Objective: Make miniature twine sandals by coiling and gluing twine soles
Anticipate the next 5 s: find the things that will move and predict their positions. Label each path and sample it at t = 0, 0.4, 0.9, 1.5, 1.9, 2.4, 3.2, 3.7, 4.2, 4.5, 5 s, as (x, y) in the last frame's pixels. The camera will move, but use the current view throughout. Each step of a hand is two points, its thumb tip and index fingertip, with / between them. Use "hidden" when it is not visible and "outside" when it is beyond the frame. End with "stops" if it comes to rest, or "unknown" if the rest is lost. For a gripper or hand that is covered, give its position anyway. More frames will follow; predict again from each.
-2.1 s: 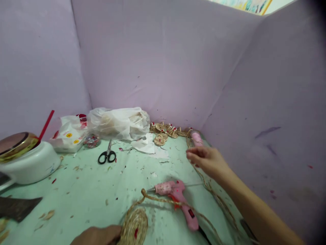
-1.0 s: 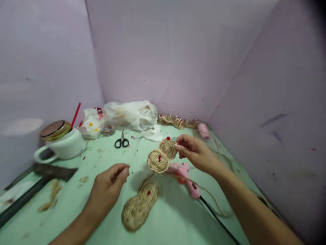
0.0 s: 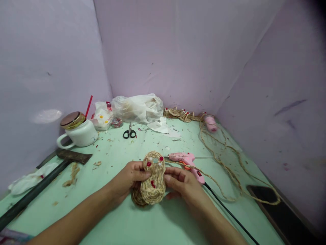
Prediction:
beaded miniature twine sandal: (153, 179) (159, 175) (154, 176) (155, 176) (154, 175) (160, 177) (158, 180) (157, 180) (155, 182) stops
left hand: (156, 175)/(161, 172) (146, 170)/(153, 168) (153, 177)/(155, 171) (153, 176)/(155, 172) (152, 173)/(155, 170) (153, 181)/(157, 179) (151, 186)/(155, 184) (151, 187)/(156, 183) (149, 189)/(157, 185) stops
right hand: (161, 176)/(160, 173) (164, 175)/(163, 173) (164, 177)/(158, 172) (163, 178)/(159, 175) (164, 176)/(160, 174) (163, 177)/(163, 172) (162, 178)/(160, 173) (161, 179)/(160, 175) (159, 182)/(158, 177) (158, 183)/(157, 177) (157, 186)/(156, 177)

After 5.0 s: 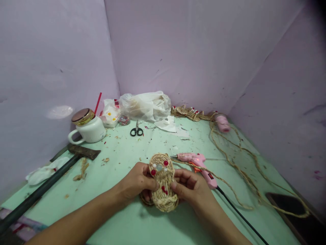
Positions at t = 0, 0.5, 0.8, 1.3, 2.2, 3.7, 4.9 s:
beaded miniature twine sandal: (163, 183) (162, 184) (161, 185) (160, 186) (196, 136) stops
coiled twine sole: (147, 197) (147, 197) (147, 197) (147, 197) (160, 183) stops
left hand: (158, 188)/(165, 187) (160, 189)/(166, 186) (161, 190)/(166, 186) (163, 188)/(164, 185) (158, 187)/(153, 183) (159, 193)/(161, 184) (158, 193)/(158, 184)
right hand: (167, 187)/(165, 177) (167, 185)/(165, 179) (166, 186)/(164, 180) (166, 188)/(163, 180) (180, 188)/(174, 188) (166, 191)/(164, 193) (171, 195)/(159, 187)

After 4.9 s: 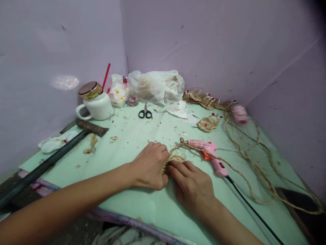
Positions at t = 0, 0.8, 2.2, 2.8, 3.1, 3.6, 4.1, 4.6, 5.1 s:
coiled twine sole: (170, 165) (171, 162) (169, 165) (171, 164) (171, 164) (171, 166) (168, 178) (179, 172) (175, 176)
left hand: (166, 173)/(166, 165) (167, 172)/(167, 164) (168, 172)/(167, 165) (168, 171)/(167, 168) (167, 171)/(167, 168) (168, 159)/(163, 154) (166, 173)/(166, 168) (184, 180)/(177, 175) (178, 176)/(172, 178)
right hand: (178, 176)/(167, 168) (176, 174)/(167, 167) (175, 173)/(171, 169) (173, 173)/(170, 175) (173, 173)/(170, 175) (196, 160)/(193, 156) (189, 168)/(186, 149) (199, 162)/(197, 145) (208, 152)/(203, 146)

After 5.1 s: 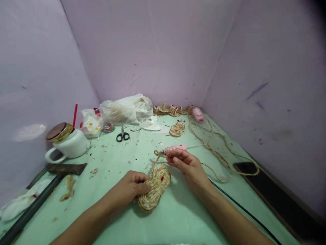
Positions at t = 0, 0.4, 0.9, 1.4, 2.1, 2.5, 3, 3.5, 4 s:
coiled twine sole: (154, 189) (148, 198) (144, 196) (136, 174) (142, 195) (150, 189) (157, 156) (162, 134) (166, 119)
long strand of jute twine: (213, 151) (213, 151) (213, 151) (210, 164) (207, 166) (198, 163) (195, 146) (192, 131) (190, 119)
left hand: (155, 187)/(153, 192) (146, 193)/(148, 196) (141, 193)/(144, 198) (138, 169)/(135, 176) (143, 188)/(142, 196) (141, 188)/(141, 192) unknown
right hand: (172, 157)/(170, 154) (170, 163)/(158, 156) (164, 171)/(149, 162) (204, 162)/(210, 171) (198, 148)/(198, 150) (196, 147)/(195, 151) unknown

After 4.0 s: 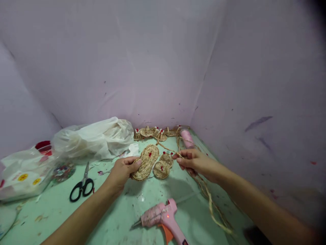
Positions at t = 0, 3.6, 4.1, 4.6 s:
coiled twine sole: (145, 163) (150, 160) (142, 156) (91, 218)
long strand of jute twine: (179, 156) (199, 193) (196, 189) (195, 211)
left hand: (146, 162)/(146, 163) (158, 148)/(157, 146) (146, 144)/(148, 141) (92, 188)/(94, 178)
right hand: (175, 160)/(175, 162) (155, 198)/(149, 227) (146, 207)/(142, 228) outside/(144, 223)

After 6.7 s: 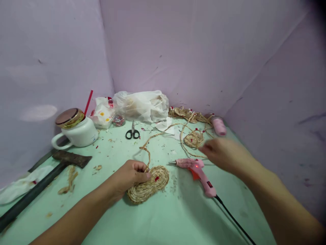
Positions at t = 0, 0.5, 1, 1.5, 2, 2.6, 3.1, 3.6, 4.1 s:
coiled twine sole: (148, 184) (151, 191) (153, 190) (155, 188) (153, 189) stops
pink hot glue gun: (196, 170) (205, 165) (207, 182) (206, 189) (204, 194) (202, 194) (201, 195) (198, 196) (207, 194)
left hand: (156, 176)/(148, 179) (152, 193)/(150, 188) (153, 190)/(153, 190) (150, 191)/(151, 196) (152, 193)/(147, 200) (150, 194)/(146, 200) (151, 195)/(147, 200) (149, 201)/(145, 205) (147, 198)/(145, 204)
right hand: (201, 150)/(205, 157) (199, 177)/(201, 176) (210, 195)/(201, 192) (206, 203)/(197, 190) (202, 208)/(195, 191) (202, 210)/(195, 191) (201, 209)/(193, 192) (199, 210)/(191, 193) (207, 209)/(198, 189)

